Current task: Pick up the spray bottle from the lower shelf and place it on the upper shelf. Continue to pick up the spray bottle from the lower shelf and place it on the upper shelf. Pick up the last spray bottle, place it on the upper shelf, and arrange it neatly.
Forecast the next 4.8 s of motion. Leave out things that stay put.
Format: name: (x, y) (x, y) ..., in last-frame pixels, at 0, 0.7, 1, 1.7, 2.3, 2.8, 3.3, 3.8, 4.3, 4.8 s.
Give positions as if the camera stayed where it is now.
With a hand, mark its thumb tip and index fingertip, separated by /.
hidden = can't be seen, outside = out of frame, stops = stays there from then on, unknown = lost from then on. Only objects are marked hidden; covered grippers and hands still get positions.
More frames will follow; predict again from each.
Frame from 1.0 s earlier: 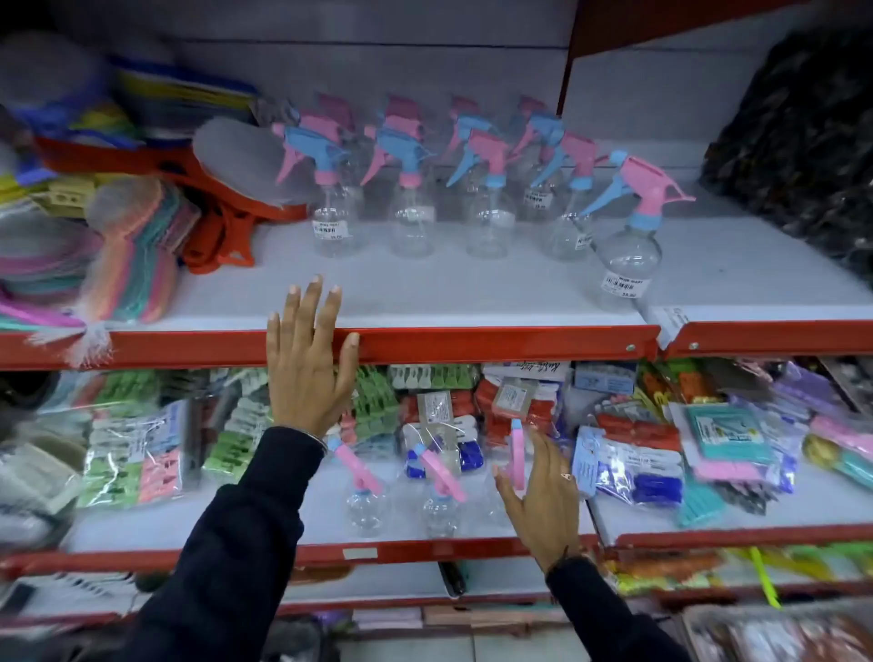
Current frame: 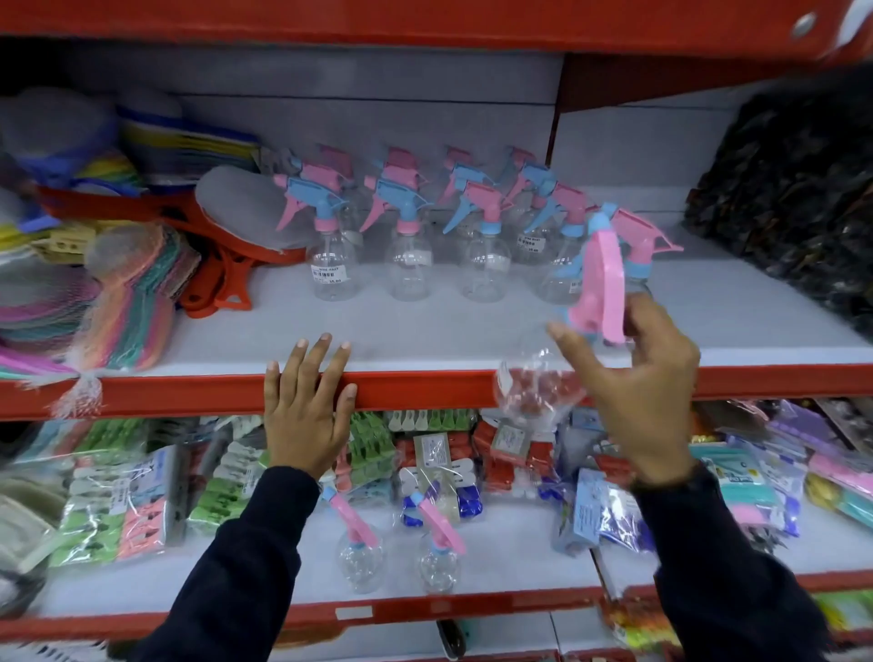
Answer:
clear spray bottle with pink head: (562, 334) (493, 285) stops
clear spray bottle with pink head: (439, 549) (439, 549) (439, 549) (439, 549) (438, 533) (416, 332) (390, 284) (391, 281) (371, 279) (371, 279)
left hand: (348, 377)/(341, 341) (348, 374)/(341, 341) (347, 374)/(340, 341) (283, 383)/(278, 346) (284, 385)/(278, 345) (286, 384)/(279, 347) (284, 381)/(279, 345) (284, 381)/(280, 344) (235, 380)/(230, 340) (220, 387)/(216, 347)
right hand: (556, 326)/(580, 309) (488, 267)/(506, 248) (500, 271)/(504, 254) (446, 487)/(452, 456) (434, 541)/(446, 516) (409, 326)/(440, 302) (376, 269)/(404, 257) (390, 267)/(408, 255) (342, 486)/(360, 462) (341, 541)/(350, 521)

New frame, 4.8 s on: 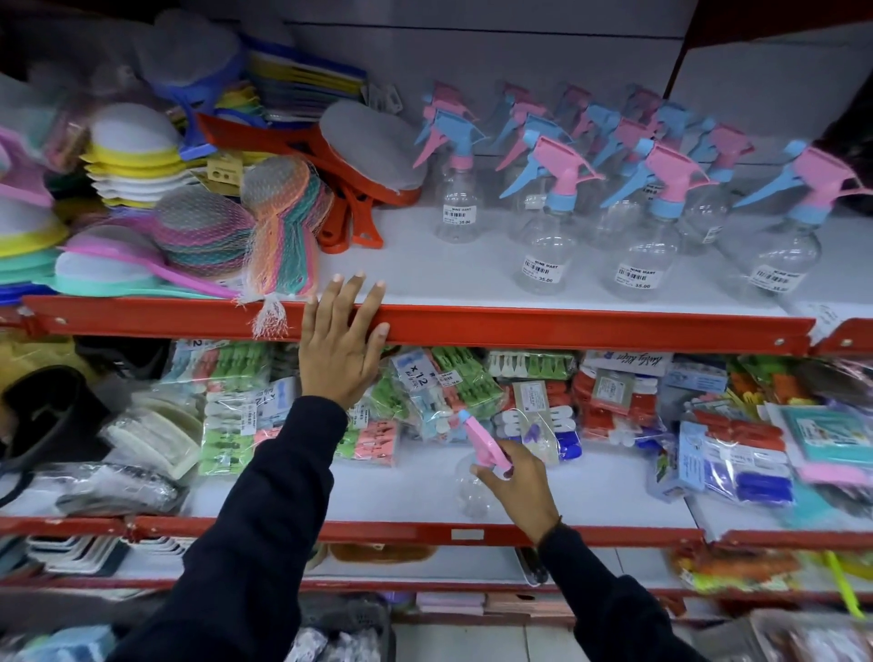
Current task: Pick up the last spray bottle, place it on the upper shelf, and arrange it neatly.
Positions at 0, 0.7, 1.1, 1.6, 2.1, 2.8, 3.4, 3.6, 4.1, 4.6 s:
clear spray bottle with pink head: (483, 470) (488, 198) (457, 215) stops
left hand: (379, 317)/(374, 279) (379, 319)/(373, 283) (380, 317)/(374, 284) (381, 318)/(375, 286) (434, 263)/(421, 222) (540, 260)/(523, 215) (568, 254)/(552, 208) (644, 272)/(626, 220) (655, 276)/(625, 232) (765, 275)/(742, 235)
right hand: (473, 469)/(481, 452) (484, 174)/(507, 170) (450, 194)/(473, 191) (461, 198)/(468, 188) (503, 196)/(474, 244) (621, 212)/(582, 214) (695, 220)/(646, 221) (753, 220)/(707, 217) (782, 220)/(708, 230) outside/(805, 247)

